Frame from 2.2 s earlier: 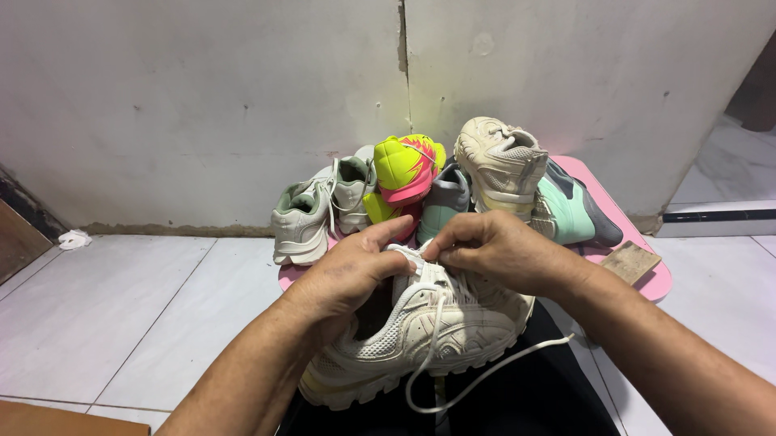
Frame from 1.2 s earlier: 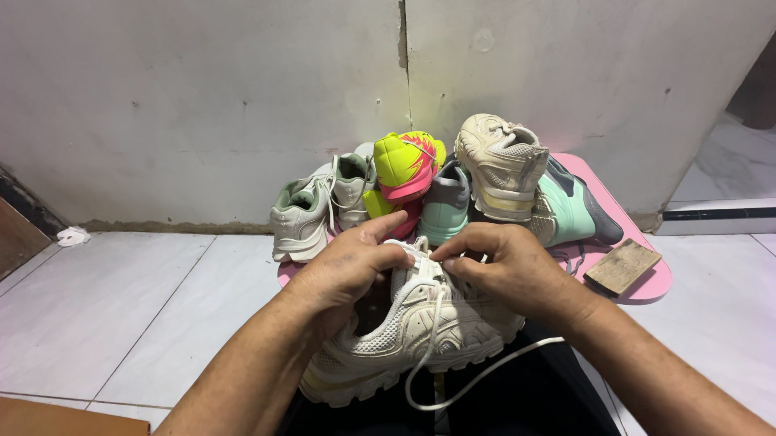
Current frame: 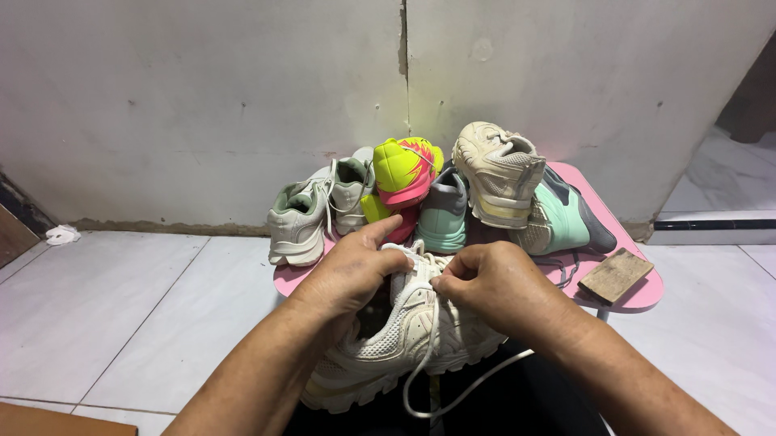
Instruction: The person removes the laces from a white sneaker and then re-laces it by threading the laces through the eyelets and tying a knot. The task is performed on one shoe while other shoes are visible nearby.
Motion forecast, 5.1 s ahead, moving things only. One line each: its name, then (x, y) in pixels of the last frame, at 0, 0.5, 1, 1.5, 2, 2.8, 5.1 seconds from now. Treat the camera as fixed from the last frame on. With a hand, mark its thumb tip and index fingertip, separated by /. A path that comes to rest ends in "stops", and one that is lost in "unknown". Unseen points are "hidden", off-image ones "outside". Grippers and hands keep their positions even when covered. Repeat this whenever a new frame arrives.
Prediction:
white shoelace: (435, 308) (436, 278) (437, 286) (440, 290) (438, 302) (437, 301) (434, 290)
left hand: (407, 263)/(401, 223) (401, 256)/(394, 216) (402, 266)/(390, 220) (425, 304)/(396, 289) (429, 302)/(411, 291) (428, 298)/(417, 288) (398, 277)/(404, 286)
right hand: (430, 280)/(448, 291) (543, 254)/(544, 277) outside/(743, 200) (482, 260)/(466, 254) (451, 293)/(449, 293) (452, 289)/(452, 290) (653, 157)/(647, 164)

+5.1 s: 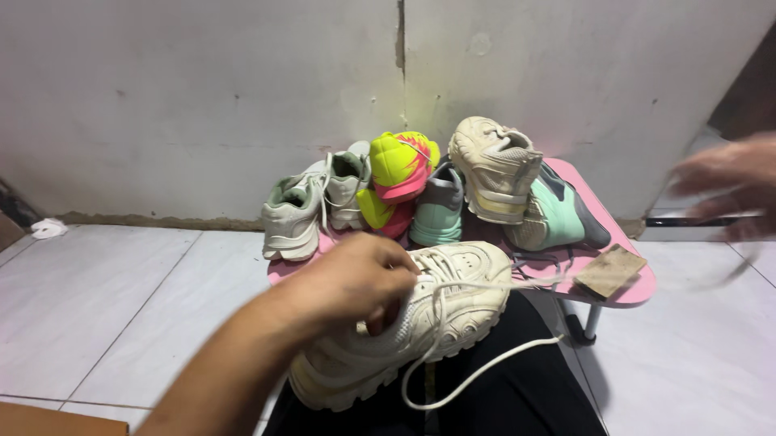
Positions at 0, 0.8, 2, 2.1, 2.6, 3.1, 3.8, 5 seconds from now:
white shoelace: (443, 288) (459, 303) (457, 298) (461, 295) (470, 271) (480, 261) (458, 270) (454, 285)
left hand: (409, 274)/(414, 283) (384, 272)/(384, 264) (378, 261)/(371, 256) (380, 261)/(375, 252) (398, 279)/(401, 253) (404, 283)/(413, 259) (400, 289)/(393, 280) (427, 263)/(427, 266)
right hand: (672, 160)/(665, 167) (415, 247)/(429, 248) (455, 290)/(472, 300) (460, 281)/(466, 290) (636, 171)/(620, 180) (692, 132)/(667, 128) (428, 215)/(401, 203) (448, 268)/(448, 273)

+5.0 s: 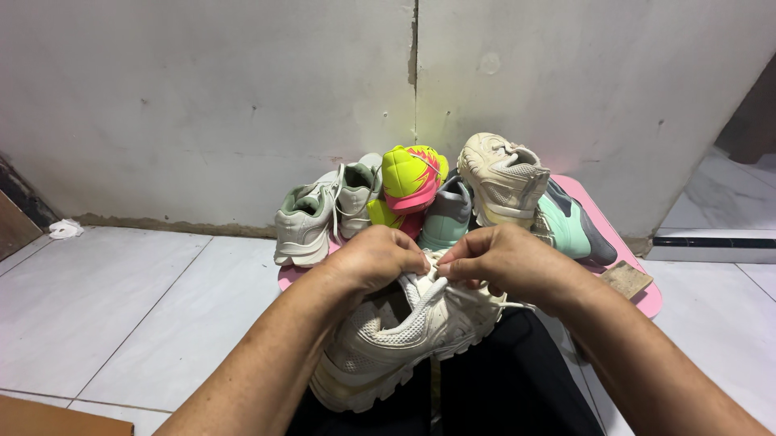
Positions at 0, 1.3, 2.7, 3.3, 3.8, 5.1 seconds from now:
white shoelace: (451, 287) (438, 283) (435, 279) (445, 284) (444, 291) (451, 285)
left hand: (425, 266)/(425, 269) (420, 256)/(421, 261) (391, 269)/(403, 245) (404, 266)/(408, 241) (410, 262)/(413, 247) (418, 270)/(427, 254)
right hand: (445, 270)/(445, 276) (433, 266)/(435, 275) (435, 273)/(442, 256) (443, 266)/(453, 252) (436, 264)/(448, 220) (444, 267)/(455, 239)

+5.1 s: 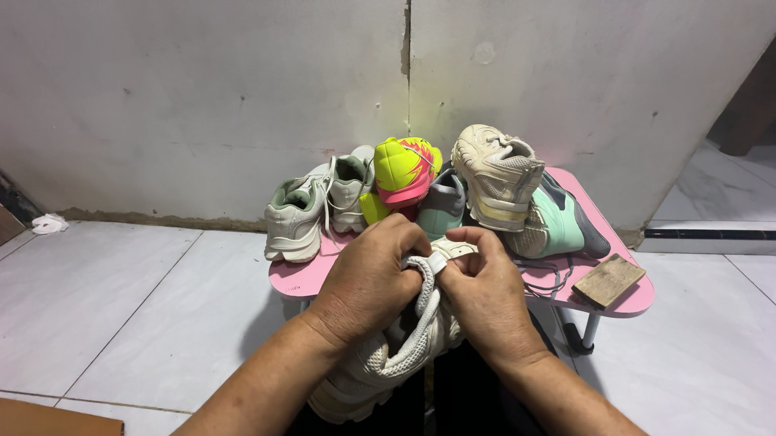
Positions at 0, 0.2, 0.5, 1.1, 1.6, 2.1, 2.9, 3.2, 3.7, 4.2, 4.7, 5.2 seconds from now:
off-white chunky sneaker: (396, 332) (395, 332) (396, 330) (396, 330) (395, 329) (398, 330) (407, 329) (401, 327) (407, 337) (406, 340) (416, 344) (417, 345)
white shoelace: (446, 285) (445, 286) (447, 290) (451, 299) (451, 301) (458, 302) (452, 269) (455, 283) (461, 306) (455, 304) (457, 293) (458, 301)
left hand: (411, 270)/(421, 254) (415, 265)/(419, 248) (411, 266)/(416, 242) (415, 266)/(408, 251) (410, 268)/(416, 243) (415, 267)/(412, 250) (405, 272)/(407, 227) (387, 281)/(408, 267) (403, 268)/(410, 266) (408, 263)/(408, 262) (401, 286)/(405, 269) (407, 290)/(407, 276)
right hand: (439, 266)/(450, 236) (440, 263)/(451, 232) (437, 262)/(449, 231) (437, 269)/(443, 276) (441, 266)/(439, 276) (442, 266)/(437, 270) (522, 150)/(508, 155) unknown

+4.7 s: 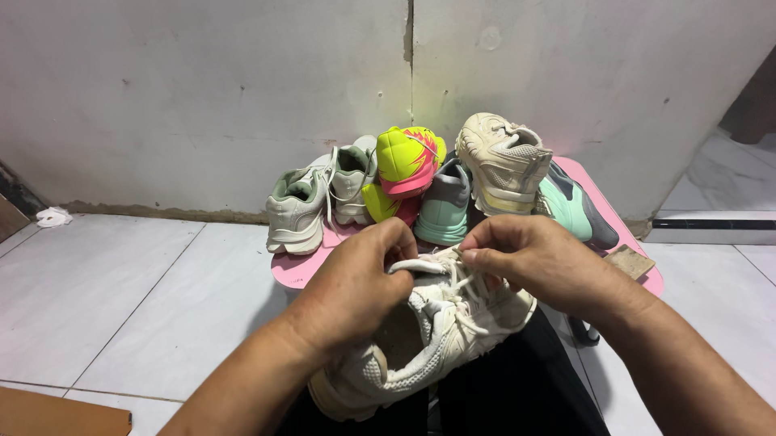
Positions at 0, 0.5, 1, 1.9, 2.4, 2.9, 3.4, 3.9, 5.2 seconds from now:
off-white chunky sneaker: (420, 337) (421, 338) (421, 336) (410, 338) (409, 333) stops
white shoelace: (461, 286) (463, 294) (460, 292) (451, 292) (447, 283) (446, 278) (445, 281) (444, 284) (439, 285)
left hand: (404, 278)/(408, 262) (410, 283)/(410, 268) (412, 280)/(412, 264) (420, 260)/(411, 258) (406, 261)/(403, 261) (413, 250)/(408, 252) (408, 250)/(410, 255) (415, 252)/(407, 256) (412, 258)/(408, 257)
right hand: (460, 262)/(458, 268) (448, 266)/(452, 258) (445, 262)/(442, 261) (436, 257)/(436, 264) (431, 251)/(420, 230) (435, 254)/(436, 255) (426, 250)/(425, 256) (431, 258)/(441, 264) (420, 256)/(419, 250)

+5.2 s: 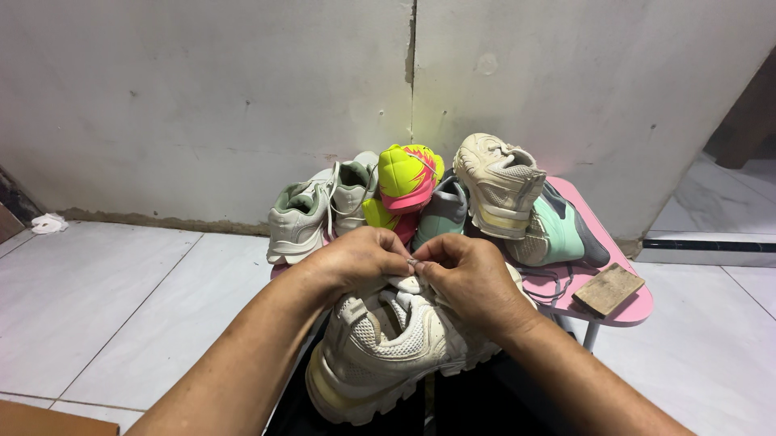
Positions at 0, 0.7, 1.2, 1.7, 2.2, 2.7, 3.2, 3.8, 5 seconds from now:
off-white chunky sneaker: (406, 338) (408, 347) (405, 340) (405, 343) (401, 342) (402, 342) (417, 337) (402, 321) (410, 329)
white shoelace: (436, 296) (444, 306) (442, 296) (439, 295) (437, 297) (432, 290) (460, 277) (439, 262) (466, 290)
left hand: (411, 269)/(407, 268) (408, 274)/(414, 268) (408, 267)/(410, 268) (410, 266)/(410, 268) (405, 265)/(409, 267) (408, 269)/(411, 266) (410, 300)/(431, 270) (381, 257)/(389, 264) (425, 318)/(426, 269)
right hand: (419, 267)/(418, 261) (410, 256)/(414, 258) (436, 275)/(437, 273) (432, 271)/(432, 274) (426, 271)/(425, 275) (421, 243)/(419, 243) outside/(741, 58) (453, 290)/(463, 292) (544, 218)/(526, 218)

